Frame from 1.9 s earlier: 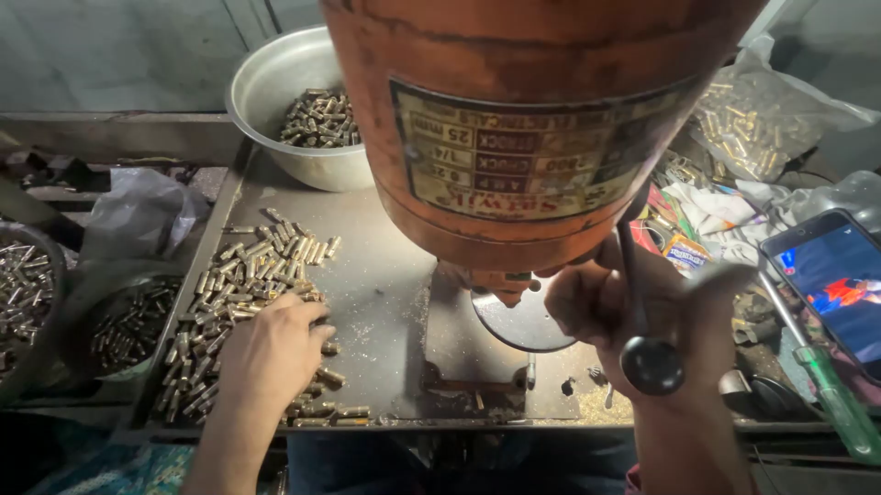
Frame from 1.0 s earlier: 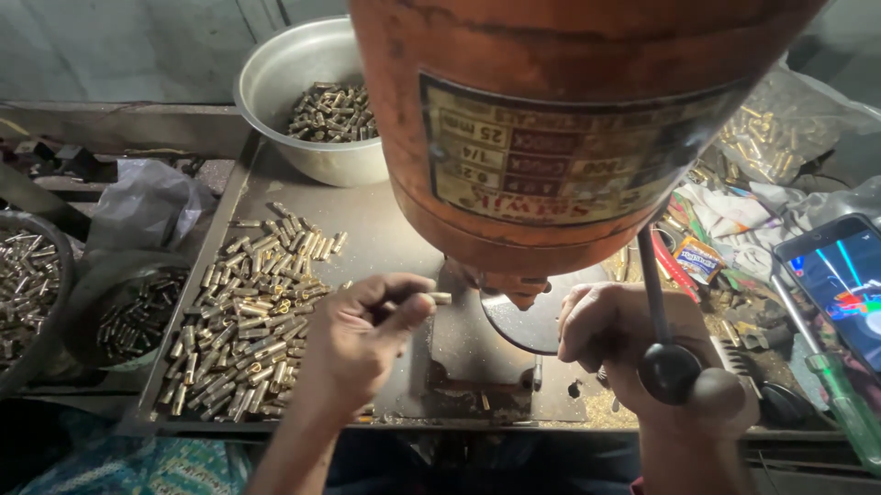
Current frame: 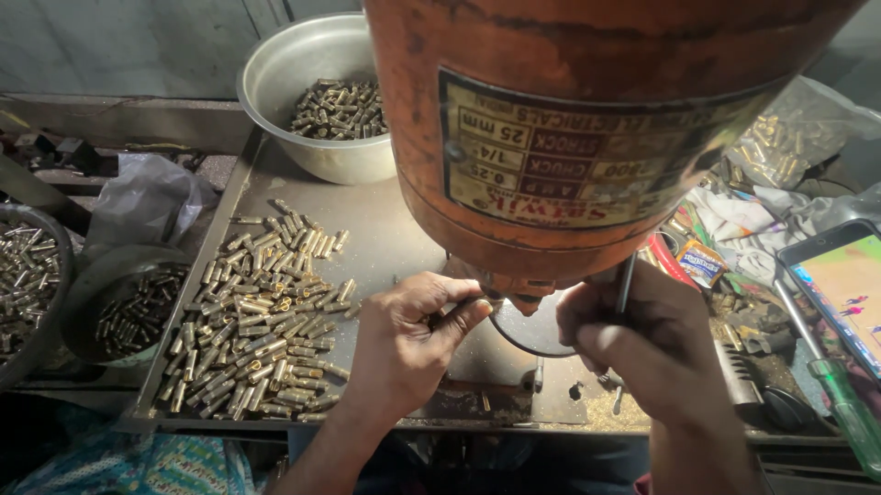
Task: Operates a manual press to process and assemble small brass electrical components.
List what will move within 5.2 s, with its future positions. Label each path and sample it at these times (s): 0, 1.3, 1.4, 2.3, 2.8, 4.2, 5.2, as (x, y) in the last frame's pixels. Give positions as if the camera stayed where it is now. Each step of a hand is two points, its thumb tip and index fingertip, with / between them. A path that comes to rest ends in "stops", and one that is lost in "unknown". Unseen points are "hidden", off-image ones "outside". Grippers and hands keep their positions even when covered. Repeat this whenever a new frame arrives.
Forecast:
black ball-knob press lever: (619, 313) (673, 351) (672, 350) (624, 318) (676, 351) (712, 343) (712, 355)
small brass pin: hidden (432, 275) (464, 293) (489, 300) hidden hidden hidden
left hand: (483, 310)/(476, 290) (427, 287)/(434, 276) (453, 304)/(463, 282) (483, 306)/(476, 288) (445, 259)/(448, 253) unknown
right hand: (608, 338)/(576, 291) (665, 340)/(568, 323) (800, 392)/(570, 320) (620, 341)/(583, 266) (748, 379)/(573, 315) outside/(577, 323) (839, 442)/(591, 338)

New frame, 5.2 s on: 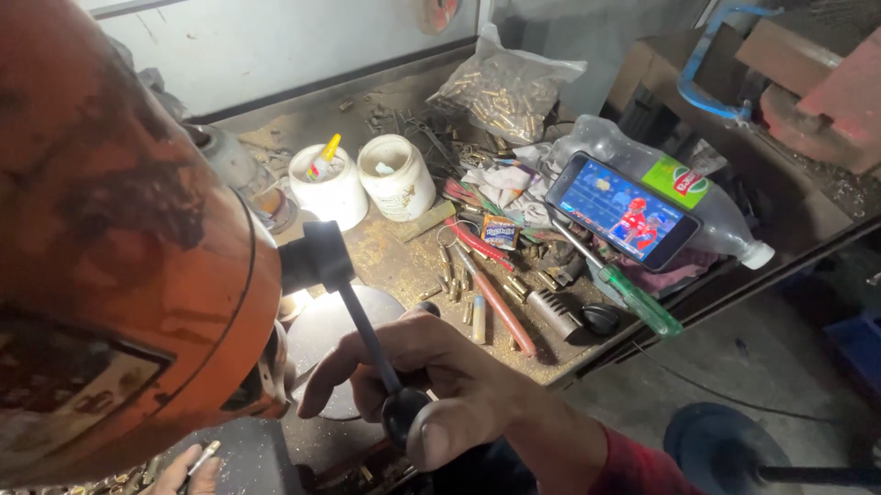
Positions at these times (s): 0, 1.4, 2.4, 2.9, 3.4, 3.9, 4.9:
black ball-knob press lever: (395, 391) (422, 365) (429, 374) (415, 365) (426, 377) (423, 376) (426, 357)
small brass pin: (205, 455) (225, 444) (293, 392) (303, 398) (298, 389) hidden hidden
small brass pin: hidden hidden hidden hidden hidden outside (194, 454)
left hand: (211, 459)/(192, 450) (225, 453)/(209, 439) (286, 404)/(283, 392) (297, 407)/(284, 392) (278, 409)/(272, 393) outside (217, 454)/(197, 435)
right hand: (441, 453)/(327, 412) (434, 396)/(350, 375) (443, 414)/(371, 318) (406, 395)/(377, 304) (420, 403)/(358, 333) (455, 402)/(362, 376) (476, 368)/(375, 356)

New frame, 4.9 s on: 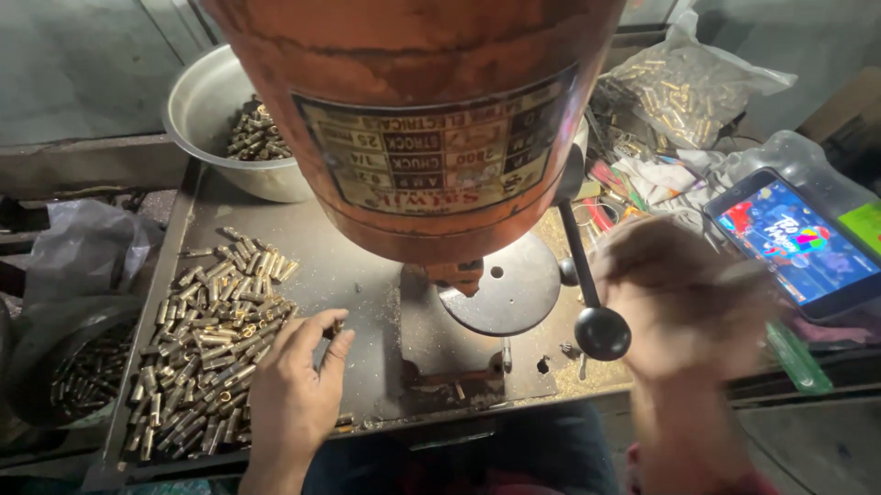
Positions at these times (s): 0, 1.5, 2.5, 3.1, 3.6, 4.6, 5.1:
black ball-knob press lever: (595, 311) (614, 321) (580, 303) (624, 326) (610, 330) (571, 299) (605, 321)
small brass pin: (335, 326) (442, 299) (453, 308) hidden hidden hidden hidden
left hand: (351, 333)/(339, 312) (434, 313)/(431, 292) (447, 314)/(439, 296) (342, 333)/(333, 331) (424, 316)/(424, 299) (440, 313)/(432, 297) (311, 321)/(302, 318)
right hand: (677, 331)/(522, 297) (699, 345)/(555, 268) (568, 316)/(546, 250) (650, 309)/(537, 278) (663, 361)/(561, 286) (553, 317)/(547, 255) (641, 352)/(549, 290)

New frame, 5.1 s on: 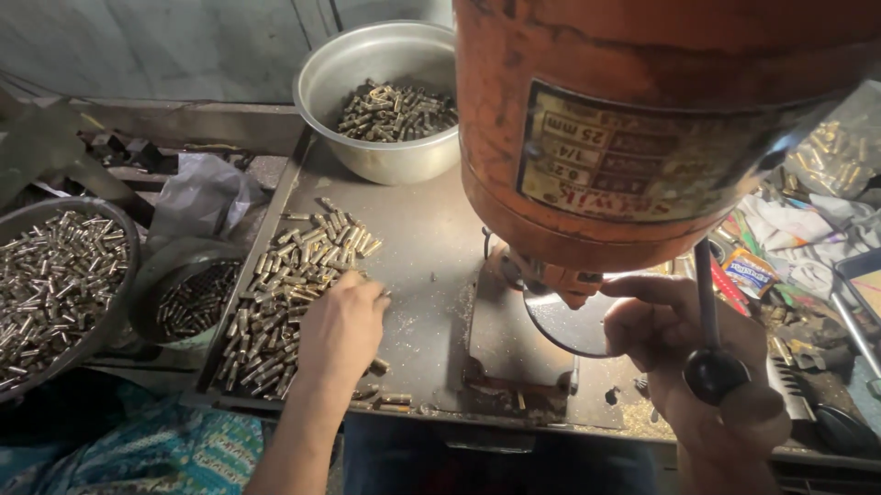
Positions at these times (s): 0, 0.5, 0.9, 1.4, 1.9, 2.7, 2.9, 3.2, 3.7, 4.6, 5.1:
black ball-knob press lever: (712, 351) (708, 356) (722, 359) (670, 332) (712, 349) (713, 357) (711, 357) (676, 332) (692, 358) (700, 354) (711, 363)
small brass pin: (384, 292) (426, 279) (531, 301) (532, 306) hidden hidden hidden hidden hidden hidden hidden
left hand: (390, 289)/(383, 285) (424, 288)/(414, 287) (523, 307)/(519, 290) (526, 311)/(518, 294) (434, 284)/(432, 274) (506, 314)/(505, 297) (522, 310)/(520, 292) (523, 313)/(519, 294) (526, 316)/(522, 295) (361, 293)/(365, 298) (495, 316)/(490, 304)
right hand: (761, 390)/(644, 308) (791, 404)/(628, 296) (814, 410)/(633, 286) (657, 353)/(651, 249) (760, 370)/(648, 286) (771, 383)/(646, 294) (757, 381)/(645, 308) (666, 358)/(633, 307) (687, 357)/(630, 305) (749, 379)/(625, 320) (756, 384)/(629, 326)

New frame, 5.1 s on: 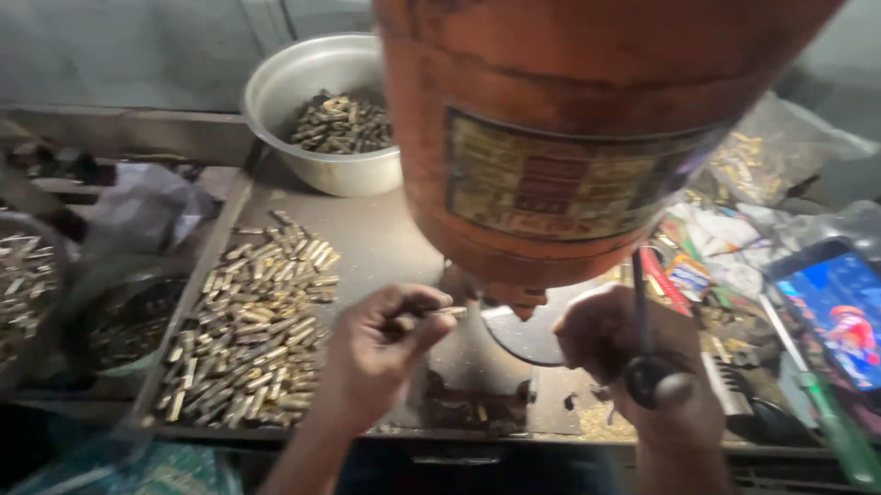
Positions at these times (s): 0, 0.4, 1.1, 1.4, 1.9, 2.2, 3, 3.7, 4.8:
black ball-knob press lever: (647, 357) (638, 358) (638, 354) (642, 346) (635, 348) (641, 349) (609, 331) (645, 347) (637, 342)
small brass pin: (452, 312) (479, 315) (479, 312) hidden hidden hidden hidden hidden hidden
small brass pin: hidden hidden hidden hidden (353, 322) (456, 306) (475, 313) hidden hidden
left hand: (447, 323)/(442, 311) (475, 323)/(472, 301) (474, 325)/(474, 301) (331, 290)/(331, 287) (363, 330)/(354, 319) (448, 320)/(445, 307) (475, 320)/(466, 301) (341, 282)/(343, 287) (435, 314)/(432, 292)
right hand: (683, 376)/(574, 326) (650, 371)/(568, 316) (639, 353)/(578, 303) (687, 364)/(611, 328) (675, 359)/(586, 316) (675, 357)/(576, 308) (603, 344)/(580, 288) (690, 369)/(585, 283) (688, 379)/(569, 298)

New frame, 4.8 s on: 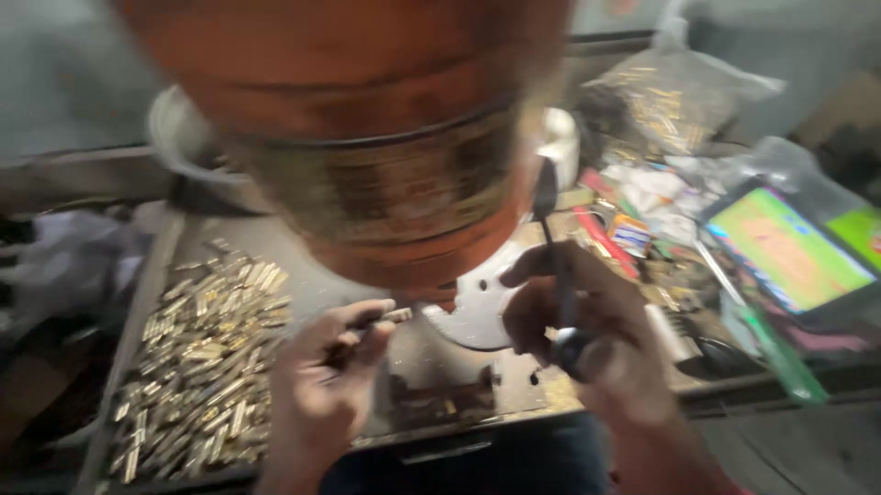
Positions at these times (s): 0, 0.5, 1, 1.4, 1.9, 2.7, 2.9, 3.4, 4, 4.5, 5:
black ball-knob press lever: (569, 331) (556, 337) (540, 318) (576, 340) (578, 335) (575, 340) (574, 339) (577, 338) (545, 313) (588, 335) (578, 335)
small brass pin: (396, 316) (419, 318) (426, 322) (401, 311) hidden hidden hidden hidden hidden hidden hidden
small brass pin: hidden hidden hidden hidden hidden (291, 307) (302, 322) (428, 318) (431, 319) hidden hidden
left hand: (385, 331)/(379, 308) (413, 325)/(406, 308) (421, 331)/(413, 312) (382, 326)/(382, 308) (279, 328)/(281, 324) (275, 332)/(280, 331) (302, 327)/(299, 316) (422, 325)/(417, 307) (423, 328)/(417, 310) (328, 297)/(330, 288) (291, 297)/(293, 299)
right hand: (609, 366)/(507, 294) (572, 352)/(540, 252) (539, 339)/(530, 255) (617, 361)/(517, 273) (604, 347)/(519, 270) (604, 364)/(513, 273) (607, 362)/(510, 275) (612, 365)/(522, 264) (547, 337)/(535, 263) (622, 362)/(518, 272) (612, 356)/(508, 276)

